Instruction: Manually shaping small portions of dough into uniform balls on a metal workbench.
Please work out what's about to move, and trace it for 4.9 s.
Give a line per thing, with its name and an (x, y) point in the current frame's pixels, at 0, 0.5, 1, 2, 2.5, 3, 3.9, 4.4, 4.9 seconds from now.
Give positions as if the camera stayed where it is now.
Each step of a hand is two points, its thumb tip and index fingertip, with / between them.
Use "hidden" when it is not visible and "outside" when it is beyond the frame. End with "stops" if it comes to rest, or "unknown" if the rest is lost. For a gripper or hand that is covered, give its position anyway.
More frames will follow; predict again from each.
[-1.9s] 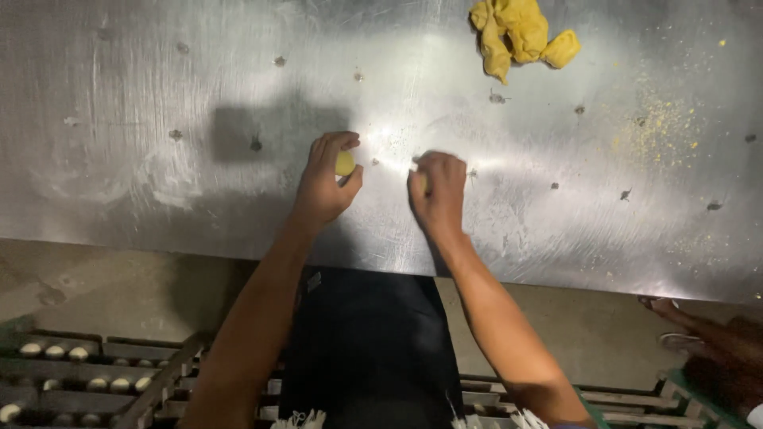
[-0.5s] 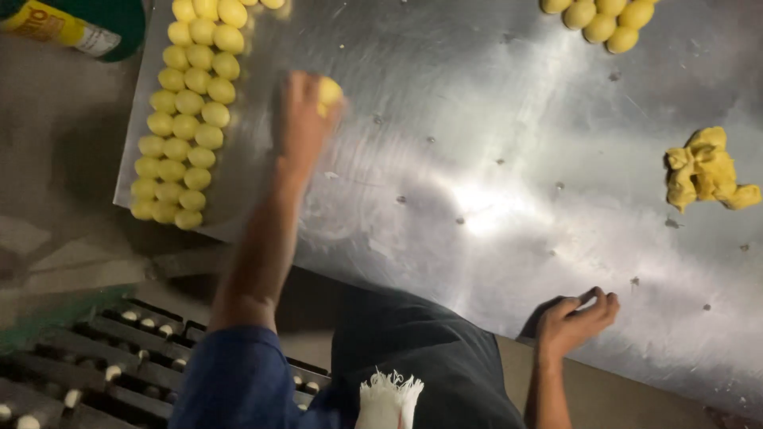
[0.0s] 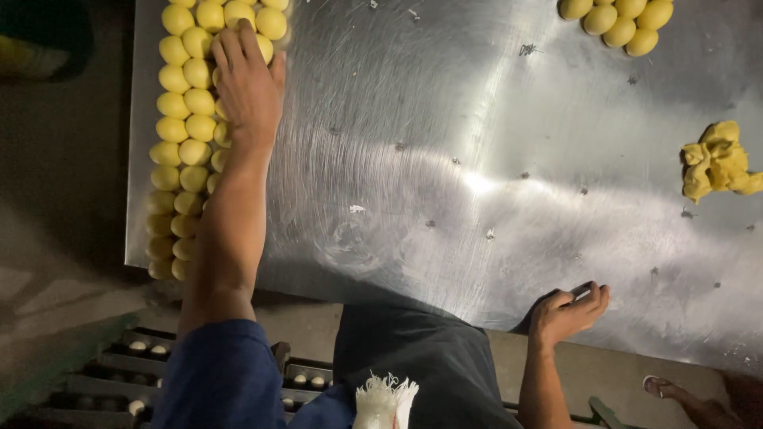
yellow dough ball: (261, 49) (267, 80) hidden hidden hidden hidden hidden hidden hidden
yellow dough ball: hidden hidden hidden outside (518, 257) hidden hidden hidden hidden
left hand: (282, 56)/(245, 26) (271, 91)/(242, 59) (477, 229)/(465, 191) outside (531, 255)/(515, 253) (561, 256)/(571, 246) (593, 227)/(599, 218) (529, 202)/(539, 195) (615, 220)/(627, 213)
right hand: (573, 295)/(594, 285) (575, 298)/(593, 284) (688, 243)/(709, 232) (673, 340)/(662, 321) (667, 325)/(668, 316) (584, 279)/(593, 268) (613, 252)/(623, 245) (662, 275)/(671, 269) (641, 237)/(649, 228)

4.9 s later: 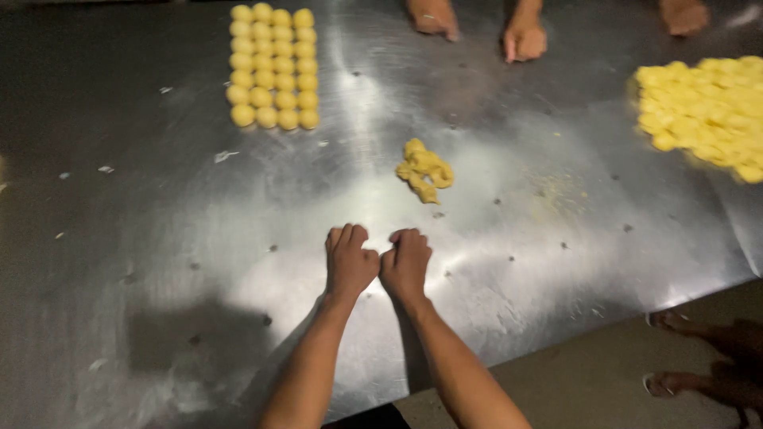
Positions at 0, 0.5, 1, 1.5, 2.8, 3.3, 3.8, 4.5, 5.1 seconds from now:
yellow dough ball: hidden (298, 265) (363, 268) (309, 306) (327, 297) (399, 306) (192, 348) hidden hidden
yellow dough ball: hidden hidden (411, 262) hidden (415, 289) (409, 289) (196, 327) outside hidden
left hand: (364, 250)/(366, 239) (307, 261)/(304, 248) (371, 272)/(369, 253) (317, 301)/(314, 286) (344, 306)/(331, 287) (419, 310)/(403, 276) (207, 332)/(186, 323) outside (259, 268)/(256, 240)
right hand: (395, 253)/(393, 242) (448, 261)/(449, 250) (405, 257)/(404, 242) (443, 285)/(438, 271) (399, 307)/(417, 276) (457, 315)/(457, 300) (459, 317)/(457, 306) (438, 317)/(449, 299) (455, 281)/(458, 265)

